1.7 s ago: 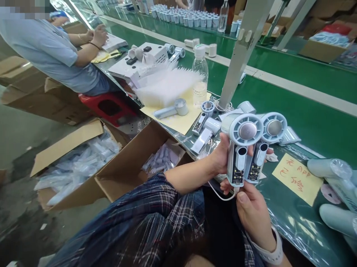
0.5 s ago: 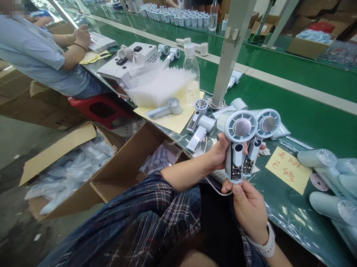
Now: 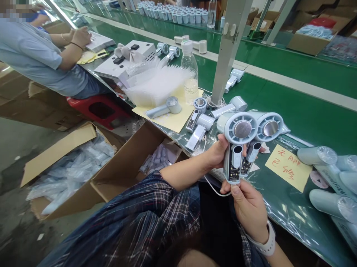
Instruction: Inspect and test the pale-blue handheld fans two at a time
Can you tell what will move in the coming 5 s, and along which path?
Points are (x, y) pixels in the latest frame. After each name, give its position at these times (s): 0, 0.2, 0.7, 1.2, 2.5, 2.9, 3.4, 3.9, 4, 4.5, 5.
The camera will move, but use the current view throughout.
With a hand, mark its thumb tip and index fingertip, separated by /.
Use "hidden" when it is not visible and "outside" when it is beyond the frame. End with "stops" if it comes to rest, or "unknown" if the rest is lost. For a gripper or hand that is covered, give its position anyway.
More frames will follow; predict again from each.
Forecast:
pale-blue handheld fan: (237, 144) (237, 145) (237, 145) (236, 141) (245, 135) (248, 137) (262, 144) (258, 143) (259, 145) (232, 123) (239, 133)
pale-blue handheld fan: (261, 141) (261, 142) (260, 142) (258, 137) (266, 143) (269, 144) (292, 155) (284, 150) (282, 154) (257, 121) (261, 124)
white charging cable: (219, 194) (220, 194) (220, 194) (222, 192) (235, 195) (233, 195) (247, 188) (245, 183) (240, 183) (238, 173) (230, 177)
left hand: (217, 137)/(243, 158) (218, 138)/(242, 158) (218, 137)/(242, 158) (216, 134)/(242, 153) (230, 121)/(252, 126) (232, 122)/(263, 126) (249, 132)/(285, 140) (246, 126)/(273, 135) (249, 121)/(273, 136) (214, 113)/(243, 125) (218, 113)/(243, 129)
right hand: (232, 184)/(223, 192) (231, 184)/(222, 193) (232, 184)/(223, 192) (235, 181)/(226, 190) (254, 185)/(244, 195) (249, 184)/(240, 193) (245, 191)/(232, 196) (245, 183)/(231, 190) (243, 181)/(230, 188) (240, 169)/(231, 171) (243, 171)/(235, 185)

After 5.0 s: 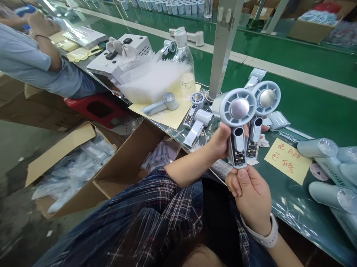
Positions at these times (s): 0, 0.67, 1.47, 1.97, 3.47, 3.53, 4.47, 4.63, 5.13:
pale-blue handheld fan: (237, 128) (240, 134) (237, 133) (235, 133) (245, 134) (245, 134) (245, 135) (244, 134) (239, 131)
pale-blue handheld fan: (259, 117) (266, 130) (261, 130) (258, 130) (270, 129) (270, 127) (263, 94) (259, 94) (266, 117)
white charging cable: (227, 172) (216, 178) (222, 185) (220, 185) (220, 185) (220, 185) (218, 183) (217, 182) (218, 185)
left hand: (215, 107)/(240, 123) (224, 109)/(243, 135) unknown
right hand: (240, 166)/(233, 180) (237, 169)/(229, 180) (233, 170)/(225, 172) (230, 169)/(223, 173) (230, 179)/(222, 177) (230, 179)/(222, 178) (233, 182)/(226, 188) (238, 182)/(230, 188) (236, 179)/(225, 183)

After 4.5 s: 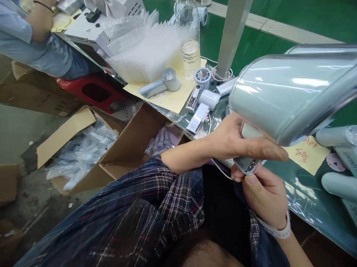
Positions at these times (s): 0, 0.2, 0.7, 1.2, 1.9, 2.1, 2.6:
pale-blue handheld fan: (271, 119) (269, 117) (260, 114) (251, 119) (251, 119) (250, 119) (254, 119)
pale-blue handheld fan: (318, 50) (309, 52) (303, 94) (286, 114) (282, 114) (281, 114) (287, 114)
left hand: (278, 147)/(267, 130) (302, 163)/(275, 145) (257, 123)/(264, 132) (232, 112)/(252, 133) (235, 112)/(273, 126) (233, 111)/(270, 129) (238, 109)/(257, 134)
right hand: (243, 173)/(234, 179) (250, 173)/(239, 178) (246, 169)/(233, 172) (239, 164)/(228, 165) stops

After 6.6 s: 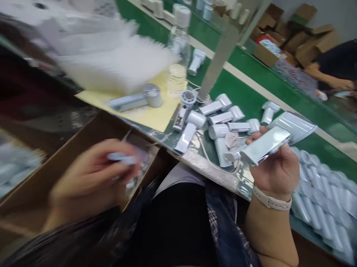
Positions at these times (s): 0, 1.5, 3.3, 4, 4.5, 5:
pale-blue handheld fan: (279, 137) (228, 135) (293, 166) (265, 132) (263, 153) (229, 134)
pale-blue handheld fan: (237, 152) (237, 152) (237, 152) (247, 149) (275, 156) (246, 131)
pale-blue handheld fan: (269, 113) (269, 113) (269, 113) (269, 113) (269, 113) (314, 123)
small pale-blue plug: (122, 158) (189, 155) hidden hidden hidden hidden
left hand: (130, 158)/(136, 164) (193, 160)/(189, 163) (169, 190)/(171, 187) (279, 144)/(259, 133) (267, 140)/(255, 158) (231, 125)/(225, 139)
right hand: (282, 143)/(266, 133) (203, 146)/(210, 133) (274, 178)/(276, 169) (241, 152)/(241, 155) (279, 155)/(254, 149) (293, 109)/(290, 111)

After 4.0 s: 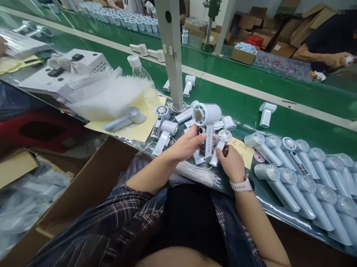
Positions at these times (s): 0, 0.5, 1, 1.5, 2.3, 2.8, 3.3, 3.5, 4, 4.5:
pale-blue handheld fan: (208, 126) (212, 144) (175, 133) (187, 133) (217, 150) (214, 148) (208, 147) (205, 143) (206, 144) (199, 146)
pale-blue handheld fan: (221, 145) (233, 145) (190, 128) (200, 129) (253, 159) (235, 152) (235, 154) (235, 156) (230, 152) (224, 150)
pale-blue handheld fan: (267, 113) (267, 113) (271, 113) (236, 141) (232, 146) stops
left hand: (210, 134)/(211, 128) (204, 133)/(214, 150) (161, 127)/(181, 139) (180, 125)/(201, 129) (225, 169)/(220, 152) (215, 168)/(217, 149) (212, 165)/(209, 153) (209, 154)/(205, 147) (209, 155)/(207, 147) (196, 151)/(203, 151)
right hand: (216, 148)/(219, 151) (235, 144)/(219, 143) (258, 99)/(259, 101) (225, 156)/(229, 145) (243, 171)/(240, 164) (227, 165)/(225, 158) (227, 165)/(226, 160) (229, 163)/(225, 158) (226, 160)/(223, 156) (221, 156)/(216, 150)

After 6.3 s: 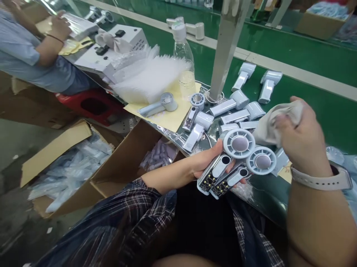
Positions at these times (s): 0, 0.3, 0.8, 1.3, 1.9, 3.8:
pale-blue handheld fan: (226, 158) (261, 145) (327, 173) outside (338, 175) (256, 211)
pale-blue handheld fan: (245, 171) (291, 141) outside outside outside outside
left hand: (217, 138)/(226, 174) (262, 157)/(262, 157) (336, 182)/(323, 166) outside (353, 195)/(323, 160) (285, 206)/(286, 189)

